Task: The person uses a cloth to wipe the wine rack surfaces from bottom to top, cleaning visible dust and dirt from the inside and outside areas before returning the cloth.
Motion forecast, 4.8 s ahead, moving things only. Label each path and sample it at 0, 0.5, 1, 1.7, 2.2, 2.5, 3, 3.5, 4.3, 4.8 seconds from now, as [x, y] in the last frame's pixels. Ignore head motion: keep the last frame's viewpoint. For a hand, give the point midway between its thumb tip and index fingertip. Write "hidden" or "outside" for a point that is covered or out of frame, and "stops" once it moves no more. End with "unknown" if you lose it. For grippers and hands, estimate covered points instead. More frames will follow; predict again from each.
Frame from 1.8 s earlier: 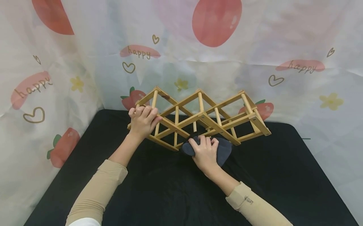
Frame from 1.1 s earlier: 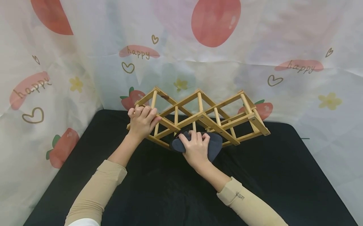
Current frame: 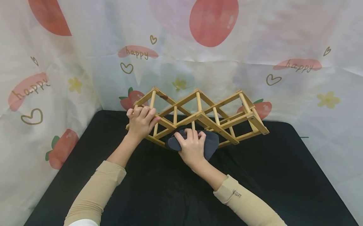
dark blue folded cloth: [195, 142] [203, 147] [208, 149] [208, 148] [203, 147] [195, 131] [183, 100] [180, 97] [176, 99] [176, 99]
left hand: [164, 115] [164, 115] [163, 115] [147, 120] stops
right hand: [184, 137] [194, 142] [198, 145] [198, 145] [190, 141] [180, 126] [170, 94] [169, 93] [166, 97] [167, 99]

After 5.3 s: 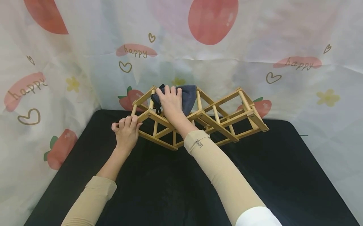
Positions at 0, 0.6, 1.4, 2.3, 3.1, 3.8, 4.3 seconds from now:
dark blue folded cloth: [176, 99] [179, 100] [179, 101] [177, 100] [178, 101] [178, 99] [182, 93]
right hand: [168, 98] [173, 101] [172, 102] [169, 100] [172, 103] [169, 97] [173, 91]

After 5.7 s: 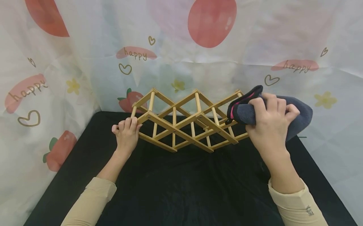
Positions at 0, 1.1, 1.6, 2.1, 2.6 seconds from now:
dark blue folded cloth: [272, 114] [301, 180] [285, 186] [279, 186] [276, 185]
right hand: [258, 107] [290, 167] [271, 176] [265, 177] [260, 178]

